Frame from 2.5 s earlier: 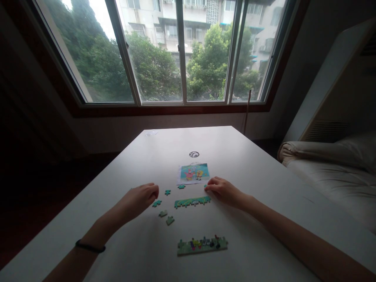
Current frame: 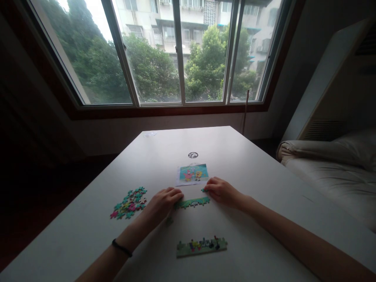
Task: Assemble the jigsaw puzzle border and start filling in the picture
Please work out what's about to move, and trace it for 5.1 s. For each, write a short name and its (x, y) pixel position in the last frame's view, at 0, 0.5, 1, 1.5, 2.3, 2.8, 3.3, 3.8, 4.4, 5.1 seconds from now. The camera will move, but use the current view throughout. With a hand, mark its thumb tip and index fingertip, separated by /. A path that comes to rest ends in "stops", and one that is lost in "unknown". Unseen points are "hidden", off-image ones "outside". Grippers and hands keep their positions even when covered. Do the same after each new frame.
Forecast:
teal jigsaw piece: (166, 194) (166, 194) (166, 194) (166, 194) (166, 194) (193, 207) (208, 197) (212, 199) (217, 202) (217, 202)
left hand: (175, 199)/(185, 199) (174, 198)/(177, 199) (165, 192)/(169, 192) (155, 194)/(162, 194) (164, 197)/(166, 195) (192, 209)/(190, 208) (189, 210)/(194, 209) (191, 213)/(198, 215) stops
right hand: (209, 191)/(204, 193) (209, 191)/(204, 192) (209, 191)/(204, 193) (209, 192)/(204, 196) (209, 192)/(205, 195) (199, 208)/(199, 206) (208, 196)/(208, 196) (212, 195)/(211, 196) (221, 188)/(224, 188) (221, 198)/(218, 195)

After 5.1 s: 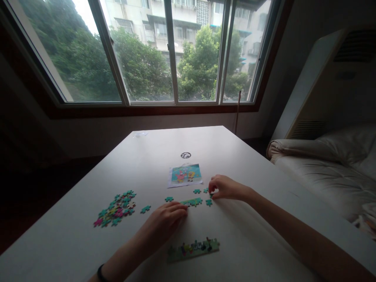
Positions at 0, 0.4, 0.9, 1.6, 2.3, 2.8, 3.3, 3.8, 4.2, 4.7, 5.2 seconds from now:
teal jigsaw piece: (209, 202) (209, 201) (205, 203) (189, 211) stops
left hand: (184, 216)/(190, 218) (184, 216)/(190, 218) (184, 216)/(190, 219) (185, 214)/(185, 212) (184, 213)/(184, 213) (186, 213)/(186, 213) (185, 215)/(187, 214) (183, 212)/(186, 211) stops
right hand: (213, 198)/(211, 195) (211, 206)/(209, 200) (208, 206)/(207, 204) (190, 210)/(196, 203) (192, 210)/(198, 204) (191, 213)/(195, 205) (193, 213)/(195, 207) (193, 214)/(197, 204) stops

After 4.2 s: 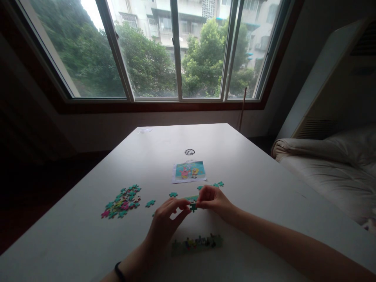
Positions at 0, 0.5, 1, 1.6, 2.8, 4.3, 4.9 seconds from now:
teal jigsaw piece: (193, 207) (193, 207) (193, 207) (193, 207) (208, 195) (217, 193) (217, 193)
teal jigsaw piece: hidden hidden hidden hidden hidden (218, 180) (226, 191)
left hand: (188, 207)/(189, 207) (187, 208)/(188, 208) (187, 208)/(188, 208) (187, 208)/(188, 207) (189, 212)/(195, 212) stops
right hand: (198, 209)/(202, 200) (197, 207)/(202, 200) (197, 208)/(202, 201) (196, 208)/(202, 201) (209, 194)/(211, 189) (220, 180)/(220, 177) (227, 187)/(225, 185)

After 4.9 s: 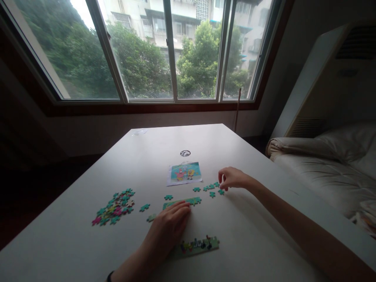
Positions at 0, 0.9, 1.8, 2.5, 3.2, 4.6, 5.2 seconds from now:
teal jigsaw piece: (212, 194) (212, 194) (212, 194) (212, 194) (212, 194) (203, 199) (203, 200)
right hand: (223, 187)/(221, 185) (215, 184)/(214, 184) (203, 197)/(202, 197) (204, 196)/(202, 197) (215, 178)/(215, 178) (208, 200)/(204, 199) (207, 199)/(203, 199)

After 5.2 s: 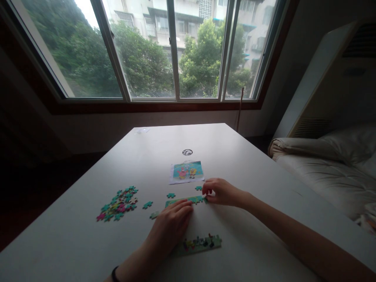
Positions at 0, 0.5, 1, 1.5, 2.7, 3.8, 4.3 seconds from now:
teal jigsaw piece: (205, 199) (208, 197) (216, 193) stops
left hand: (188, 215)/(195, 212) (188, 216)/(196, 211) (188, 234)/(196, 237) (147, 219)/(152, 215) (142, 206)/(144, 208) (160, 202)/(158, 202) (165, 203)/(165, 203)
right hand: (209, 198)/(206, 197) (212, 200)/(208, 198) (219, 193)/(216, 192) (215, 182)/(217, 183) (214, 184)/(214, 183) (215, 187)/(212, 185) (204, 185)/(207, 184)

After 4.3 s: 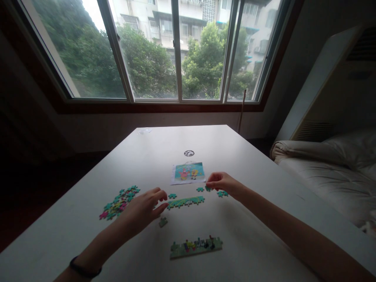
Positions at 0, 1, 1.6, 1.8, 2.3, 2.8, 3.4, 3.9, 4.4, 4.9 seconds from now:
teal jigsaw piece: (209, 187) (206, 190) (215, 175) (219, 170) (221, 174) (212, 196) stops
left hand: (166, 203)/(166, 203) (167, 205)/(167, 204) (166, 204)/(166, 203) (165, 202)/(165, 202) (165, 201)/(163, 201) (162, 201)/(161, 204) (145, 205)/(152, 203) (146, 206)/(152, 205) (146, 206)/(153, 203) (146, 207)/(151, 206)
right hand: (205, 186)/(209, 185) (206, 189)/(204, 189) (214, 175)/(217, 175) (220, 171)/(221, 170) (221, 172)/(218, 172) (213, 194)/(212, 194) (213, 198)/(211, 197) stops

